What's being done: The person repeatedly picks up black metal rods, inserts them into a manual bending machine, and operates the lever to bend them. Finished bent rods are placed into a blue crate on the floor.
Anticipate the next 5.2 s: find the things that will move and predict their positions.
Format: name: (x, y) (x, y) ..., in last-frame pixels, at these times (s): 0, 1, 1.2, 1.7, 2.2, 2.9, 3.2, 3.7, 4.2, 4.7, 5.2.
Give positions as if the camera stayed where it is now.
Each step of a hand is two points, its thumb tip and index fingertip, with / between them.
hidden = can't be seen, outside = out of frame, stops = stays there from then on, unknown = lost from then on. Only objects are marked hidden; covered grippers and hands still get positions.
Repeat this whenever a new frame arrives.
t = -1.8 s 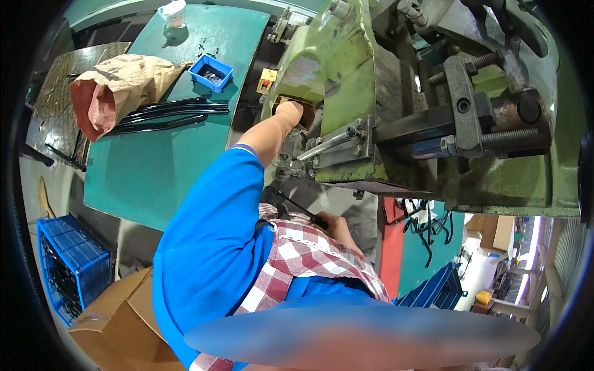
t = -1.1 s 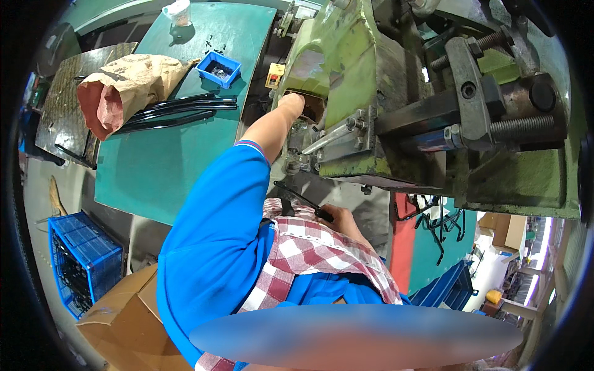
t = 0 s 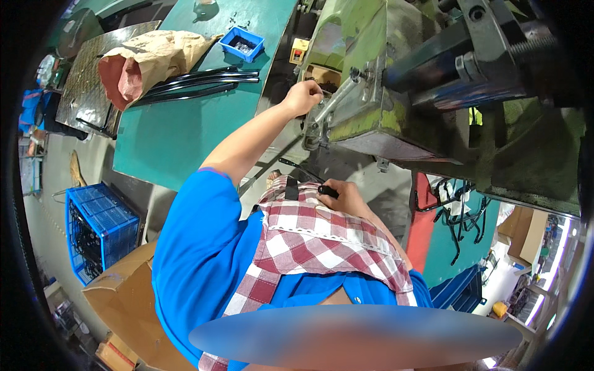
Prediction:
bent black metal rod: (310, 174) hidden hidden (311, 153) (299, 146) (299, 151) stops
long curved black metal tube: (188, 94) (188, 94) (188, 94) (188, 94) (193, 107) (283, 148) (293, 150) (297, 140) (294, 132) (296, 131) (298, 133)
left hand: (321, 98)/(319, 95) (324, 145)/(319, 143) (331, 136)/(328, 130) (266, 94)/(265, 91) (232, 110)/(235, 101) (282, 152)/(282, 139) (289, 153)/(291, 144) (298, 138)/(296, 133) (308, 132)/(317, 123) (310, 132)/(316, 123) (306, 129)/(296, 122)
right hand: (319, 197)/(322, 189) (328, 149)/(328, 146) (336, 151)/(333, 146) (339, 157)/(341, 157) (345, 157)/(352, 151) (351, 167)/(353, 156) (384, 156)/(376, 158) (372, 167)/(379, 152) (378, 165)/(388, 156) (374, 163)/(383, 151) (370, 165)/(378, 154)

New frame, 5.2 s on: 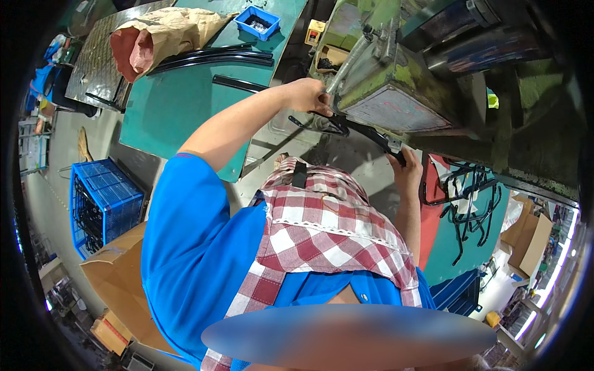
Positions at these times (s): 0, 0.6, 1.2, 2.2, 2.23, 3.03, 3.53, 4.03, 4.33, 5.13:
bent black metal rod: (322, 130) (319, 133) hidden (421, 173) (420, 173) (416, 159) hidden hidden hidden hidden
long curved black metal tube: (325, 113) (320, 115) (326, 106) (330, 124) (330, 126) (326, 135) (307, 114) stops
left hand: (328, 112)/(318, 105) (334, 123)/(322, 113) (345, 66)/(344, 68) (345, 66)/(345, 64) (345, 65)/(344, 63) (333, 113)/(336, 109) (341, 115)/(338, 107) (340, 121)/(334, 115) (338, 123)/(327, 117) (343, 120)/(333, 113)
right hand: (389, 156)/(398, 145) (346, 138)/(354, 123) (354, 144)/(358, 125) (368, 152)/(373, 142) (368, 155)/(373, 145) (365, 149)/(368, 135) (340, 121)/(348, 110) stops

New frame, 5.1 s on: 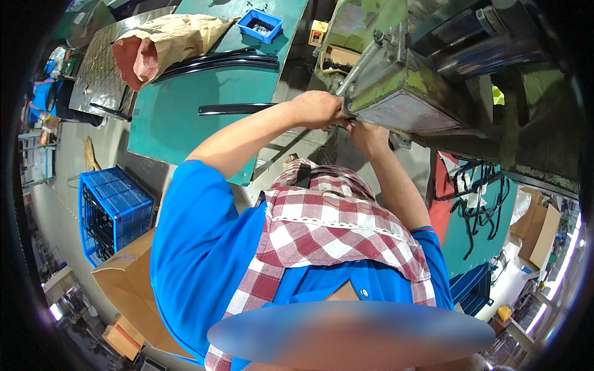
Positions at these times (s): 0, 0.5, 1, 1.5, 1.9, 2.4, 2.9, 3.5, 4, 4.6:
bent black metal rod: hidden (388, 144) (405, 144) (407, 146) (390, 136) (389, 169) (414, 163) (383, 180) (377, 176) (351, 172)
long curved black metal tube: (304, 111) (305, 117) (323, 115) (325, 117) (345, 121) (344, 131) (341, 145) (347, 154) (315, 142) (324, 157)
left hand: (345, 119)/(335, 113) (343, 126)/(333, 119) (353, 127)/(337, 127) (340, 141)/(333, 124) (348, 133)/(338, 122) (350, 137)/(339, 133) (337, 151)/(332, 146) (353, 74)/(353, 76) (348, 68)/(347, 70) (336, 66)/(338, 65)
right hand: (343, 124)/(352, 107) (342, 126)/(352, 112) (356, 129)/(362, 116) (358, 135)/(364, 127) (394, 151)/(405, 139) (394, 183)/(389, 181) (432, 170)/(429, 167) (389, 193)/(396, 189) (379, 187)/(384, 183) (363, 177)/(362, 170)

